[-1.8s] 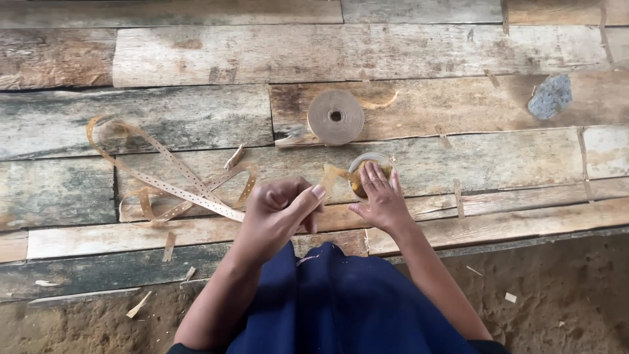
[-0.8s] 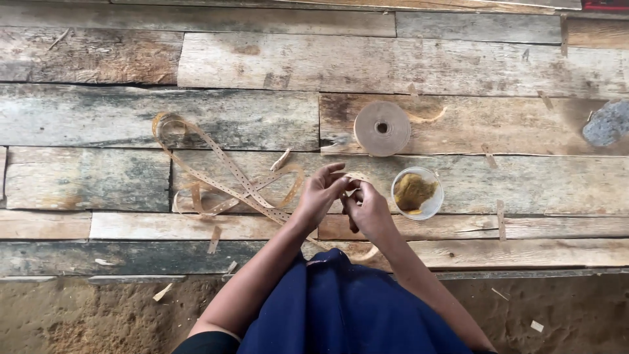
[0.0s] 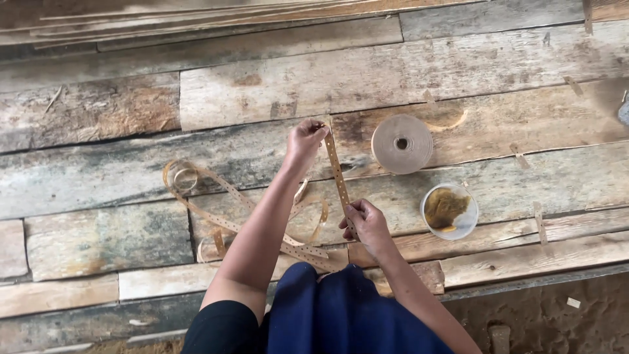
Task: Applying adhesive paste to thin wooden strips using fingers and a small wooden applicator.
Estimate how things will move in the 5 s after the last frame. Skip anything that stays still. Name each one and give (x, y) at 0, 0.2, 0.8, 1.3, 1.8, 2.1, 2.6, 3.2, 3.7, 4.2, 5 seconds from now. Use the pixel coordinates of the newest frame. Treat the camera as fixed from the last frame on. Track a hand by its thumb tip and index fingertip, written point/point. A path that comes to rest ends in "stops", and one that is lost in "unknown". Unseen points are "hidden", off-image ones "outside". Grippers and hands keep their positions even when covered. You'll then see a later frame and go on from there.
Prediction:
long perforated brown paper tape strip: (290, 246) (278, 238) (327, 150) (324, 147) (324, 144) (324, 146) (325, 147) (326, 152) (328, 161) (329, 164) (332, 170)
left hand: (326, 131)/(325, 129) (325, 118)/(323, 117) (324, 108)/(316, 105) (320, 102)/(308, 94) (321, 100)/(321, 94) (322, 100)/(322, 94) (320, 97)/(317, 92) (322, 116)/(325, 101) (323, 122)/(326, 105) (326, 136)/(325, 104) (333, 150)/(334, 126)
right hand: (347, 207)/(346, 212) (339, 195)/(339, 198) (331, 184)/(331, 189) (331, 186)/(329, 193) (329, 186)/(329, 192) (330, 185)/(330, 191) (330, 186)/(328, 191) (331, 185)/(330, 190) (332, 193)/(330, 198) (331, 189)/(331, 197) (332, 188)/(335, 188)

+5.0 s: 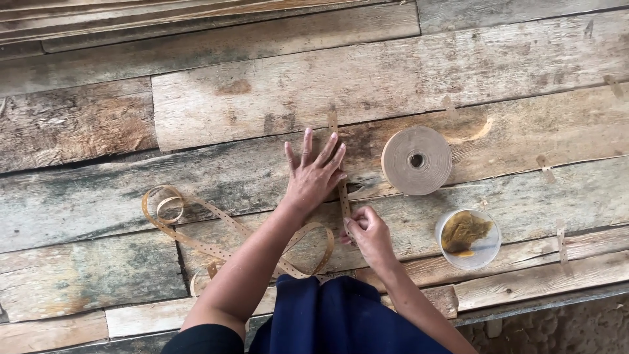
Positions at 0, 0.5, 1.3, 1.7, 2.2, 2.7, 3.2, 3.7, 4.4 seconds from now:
long perforated brown paper tape strip: (344, 199) (345, 200) (347, 204) (347, 206) (346, 209) stops
thin pale wood sliver: hidden hidden (362, 187) (362, 187) (362, 187) (357, 192) (355, 193) (355, 191) (384, 198)
left hand: (344, 175)/(345, 148) (343, 176)/(347, 155) (346, 194)/(346, 151) stops
right hand: (345, 219)/(348, 218) (348, 220)/(354, 203) (348, 221)/(355, 204) (348, 221)/(353, 207) (345, 224)/(350, 226) (351, 206)/(359, 194) (355, 203)/(356, 197) (363, 214)/(364, 205) (382, 218)/(383, 207)

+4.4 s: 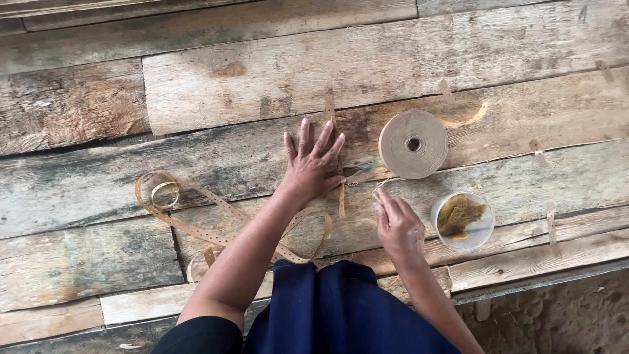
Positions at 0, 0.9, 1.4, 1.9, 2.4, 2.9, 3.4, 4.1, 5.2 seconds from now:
long perforated brown paper tape strip: (342, 200) (340, 201) (341, 201) (340, 199) (250, 237) stops
thin pale wood sliver: (380, 184) (372, 174) (377, 174) (389, 176) (416, 181) (434, 168) (429, 167) (405, 200) hidden
left hand: (341, 180)/(343, 136) (347, 183)/(343, 136) (344, 185)/(343, 136) (345, 185)/(342, 135) (351, 186)/(342, 136) (385, 172)/(406, 147) (384, 169)/(400, 135) stops
right hand: (378, 205)/(379, 194) (383, 186)/(388, 180) (393, 192)/(395, 184) (397, 202)/(400, 183) (413, 198)/(410, 189) (436, 174)/(439, 165) (436, 170)/(442, 168) (427, 210)/(422, 207) (398, 199)/(399, 184)

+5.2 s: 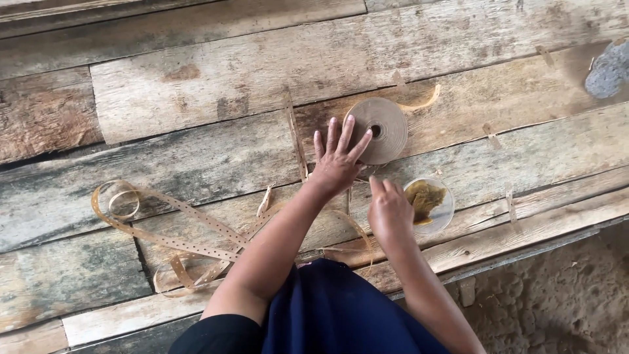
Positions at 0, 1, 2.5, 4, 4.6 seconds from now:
long perforated brown paper tape strip: (231, 246) (231, 246) (231, 246) (251, 250) (326, 193)
left hand: (360, 166)/(369, 132) (306, 174)/(322, 165) (344, 254)/(344, 251) (321, 225)/(323, 219) (322, 180)/(326, 157)
right hand: (374, 196)/(373, 181) (382, 219)/(378, 222) (372, 203)/(370, 191) (387, 292)/(384, 293) (336, 218)/(343, 215)

